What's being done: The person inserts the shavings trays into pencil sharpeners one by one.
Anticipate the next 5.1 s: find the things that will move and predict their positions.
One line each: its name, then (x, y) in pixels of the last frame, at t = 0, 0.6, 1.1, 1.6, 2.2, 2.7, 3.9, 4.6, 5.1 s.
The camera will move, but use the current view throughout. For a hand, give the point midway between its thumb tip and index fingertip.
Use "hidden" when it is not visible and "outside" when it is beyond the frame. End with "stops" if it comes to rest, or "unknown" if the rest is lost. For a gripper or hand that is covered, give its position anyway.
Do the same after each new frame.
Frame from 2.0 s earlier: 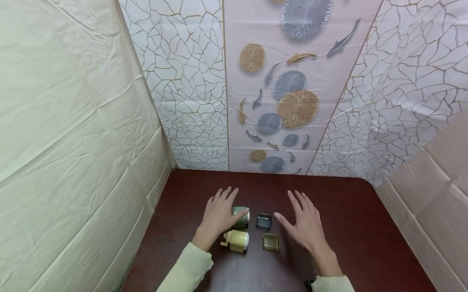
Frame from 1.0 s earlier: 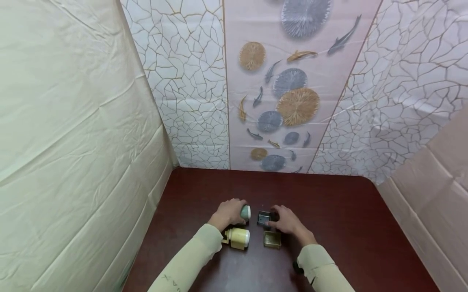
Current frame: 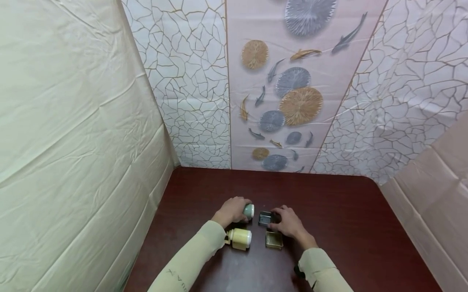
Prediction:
dark blue-gray transparent shavings tray: (265, 218) (260, 217) (258, 217) (257, 217) (257, 217) (256, 217) (255, 217) hidden hidden
right hand: (273, 217) (268, 215) (264, 215) (263, 215) (261, 217) (261, 216) (258, 214) stops

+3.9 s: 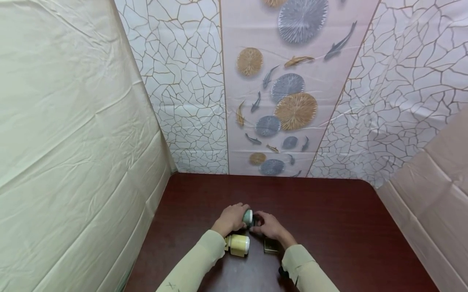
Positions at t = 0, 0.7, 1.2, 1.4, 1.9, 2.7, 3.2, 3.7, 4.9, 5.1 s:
yellow pencil sharpener: (238, 245) (238, 245) (238, 245) (238, 245) (238, 245) (238, 245) (238, 245) (238, 245) (248, 243) (253, 243)
left hand: (253, 216) (253, 216) (253, 216) (253, 215) (252, 216) (253, 216) (252, 216) (259, 208) (256, 242) (260, 243)
right hand: (255, 220) (253, 218) (252, 220) (252, 221) (251, 221) (251, 222) (251, 220) (262, 218) (280, 243) (280, 243)

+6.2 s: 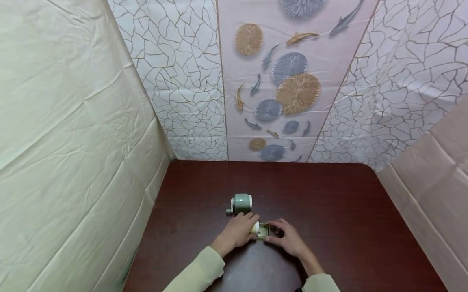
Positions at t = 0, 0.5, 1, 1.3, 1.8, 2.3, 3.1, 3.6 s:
right hand: (269, 229) (267, 228) (262, 228) (260, 227) (259, 231) stops

